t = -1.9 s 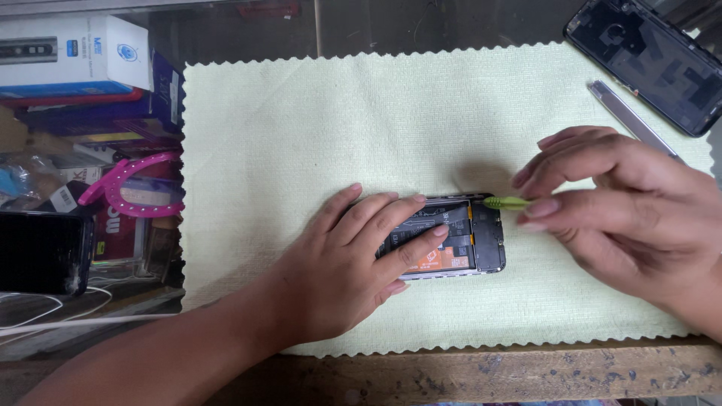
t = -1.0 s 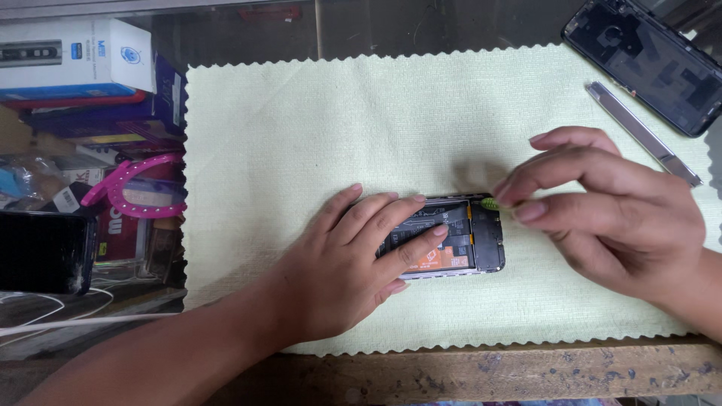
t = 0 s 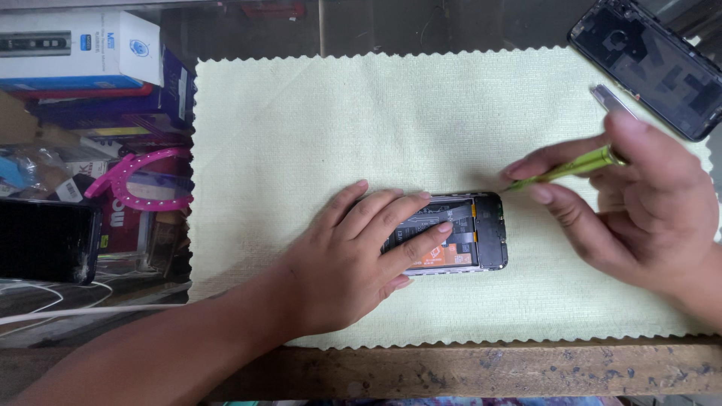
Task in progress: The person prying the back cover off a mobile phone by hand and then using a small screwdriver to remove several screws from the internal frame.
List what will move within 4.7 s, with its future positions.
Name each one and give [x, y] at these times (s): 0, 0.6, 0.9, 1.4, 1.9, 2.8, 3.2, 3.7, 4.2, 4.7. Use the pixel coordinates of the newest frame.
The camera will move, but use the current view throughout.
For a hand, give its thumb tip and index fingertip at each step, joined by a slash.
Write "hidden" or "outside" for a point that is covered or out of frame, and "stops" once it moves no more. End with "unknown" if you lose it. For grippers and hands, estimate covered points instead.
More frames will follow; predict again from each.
green precision screwdriver: [567, 168] [487, 208] [477, 215] [589, 148] [582, 171] [560, 188] [531, 190] [536, 186] [539, 188] [541, 188]
left hand: [406, 286]/[443, 230] [407, 283]/[443, 229] [407, 283]/[442, 227] [405, 284]/[442, 230] [403, 287]/[442, 231] [402, 286]/[440, 231] [403, 286]/[441, 230] [403, 286]/[439, 230] [402, 292]/[422, 235] [403, 291]/[423, 234]
right hand: [539, 190]/[574, 120] [512, 211]/[485, 188] [510, 203]/[475, 177] [551, 170]/[543, 159] [554, 186]/[590, 119] [537, 216]/[551, 173] [529, 203]/[531, 184] [563, 207]/[548, 186] [563, 214]/[555, 187] [563, 214]/[560, 189]

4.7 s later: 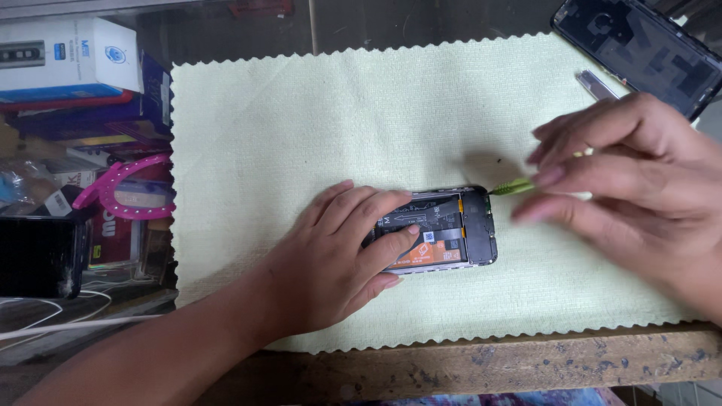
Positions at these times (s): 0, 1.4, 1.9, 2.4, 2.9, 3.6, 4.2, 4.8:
green precision screwdriver: [523, 184] [529, 183] [522, 193] [513, 203] [533, 198] [523, 219] [507, 233] [538, 173]
right hand: [546, 208]/[541, 184] [540, 209]/[534, 176] [556, 223]/[543, 214] [511, 230]/[500, 208] [527, 214]/[514, 176] [524, 213]/[498, 191] [526, 208]/[487, 183] [535, 173]/[525, 147]

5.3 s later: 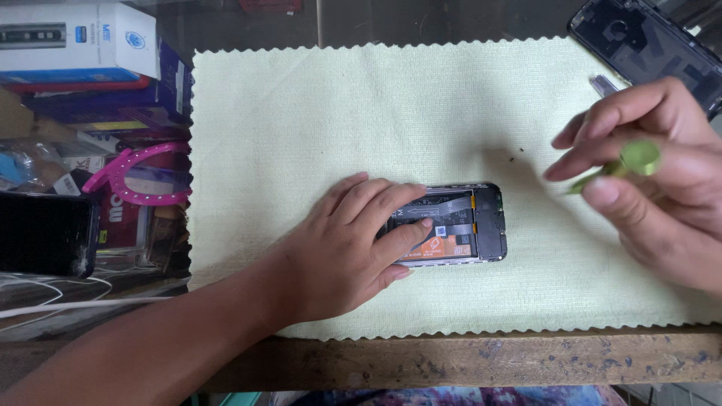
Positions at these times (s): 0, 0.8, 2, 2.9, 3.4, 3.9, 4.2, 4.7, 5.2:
green precision screwdriver: [609, 171] [551, 196] [502, 210] [514, 210] [524, 215] [506, 216] [521, 217] [531, 232] [537, 222]
right hand: [574, 188]/[563, 180] [529, 213]/[551, 172] [529, 220]/[519, 207] [522, 232]/[510, 221] [523, 254]/[526, 236] [544, 248]/[537, 241] [516, 255]/[505, 240] [521, 271]/[521, 261] [537, 227]/[525, 219]

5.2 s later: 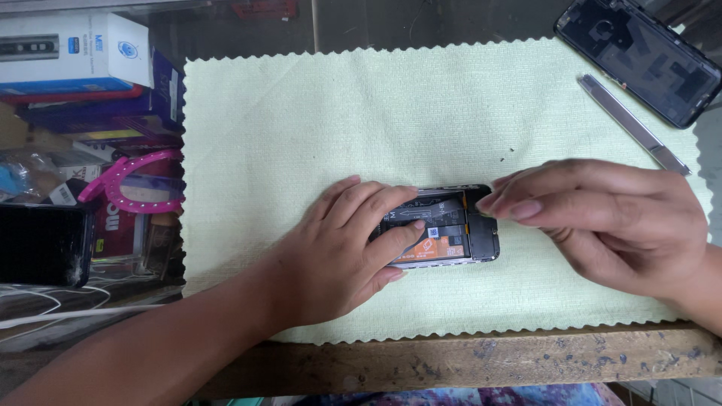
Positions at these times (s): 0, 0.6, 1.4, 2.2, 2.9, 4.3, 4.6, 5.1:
green precision screwdriver: [527, 220] [534, 208] [483, 221] [634, 155] [557, 190] [523, 207] [525, 209] [528, 207]
right hand: [528, 225]/[515, 218] [528, 224]/[527, 198] [496, 217]/[483, 198] [575, 160]/[578, 155] [549, 211]/[570, 152] [549, 239]/[541, 219] [548, 243]/[522, 230] [553, 230]/[535, 221]

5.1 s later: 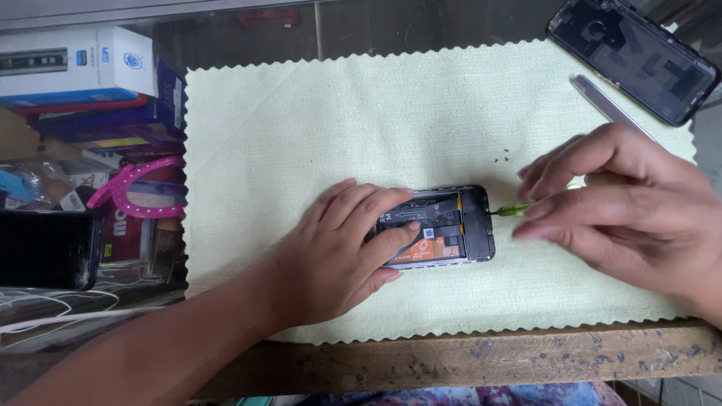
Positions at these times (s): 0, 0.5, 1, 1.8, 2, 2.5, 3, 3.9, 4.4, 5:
green precision screwdriver: [521, 209] [510, 211] [524, 208] [552, 187] [513, 200] [496, 233] [513, 206] [553, 188] [543, 200] [542, 235]
right hand: [547, 231]/[528, 222] [549, 228]/[519, 225] [557, 233]/[532, 234] [530, 210]/[549, 148] [527, 221]/[510, 184] [522, 227]/[494, 204] [532, 193]/[511, 172] [542, 216]/[564, 144] [539, 225]/[552, 170] [543, 268]/[551, 243]

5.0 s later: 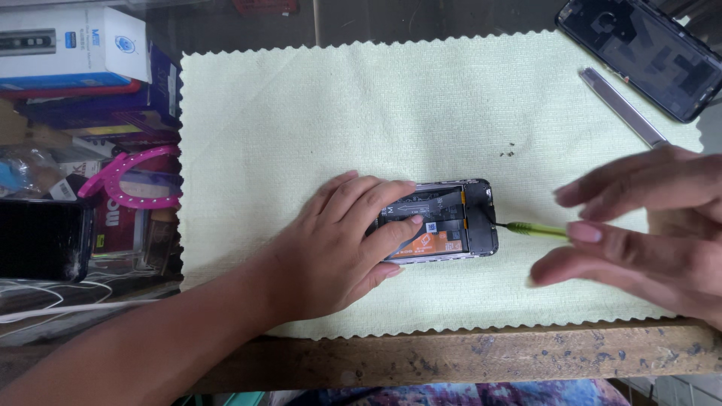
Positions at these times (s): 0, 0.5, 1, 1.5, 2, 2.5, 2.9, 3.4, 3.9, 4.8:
green precision screwdriver: [546, 231] [524, 222] [529, 220] [538, 227] [546, 231] [535, 216] [550, 249] [534, 223] [534, 225] [524, 244]
left hand: [392, 282]/[410, 222] [391, 281]/[409, 224] [392, 279]/[409, 222] [391, 278]/[408, 225] [392, 276]/[409, 223] [392, 282]/[410, 226] [393, 279]/[409, 222] [393, 279]/[410, 222] [393, 281]/[411, 221] [396, 264]/[409, 221]
right hand: [546, 265]/[555, 240] [550, 245]/[529, 226] [561, 254]/[546, 239] [557, 242]/[546, 234] [557, 244]/[545, 240] [553, 230]/[545, 209] [553, 258]/[531, 262] [555, 243]/[551, 222] [515, 258]/[523, 217] [541, 237]/[505, 219]

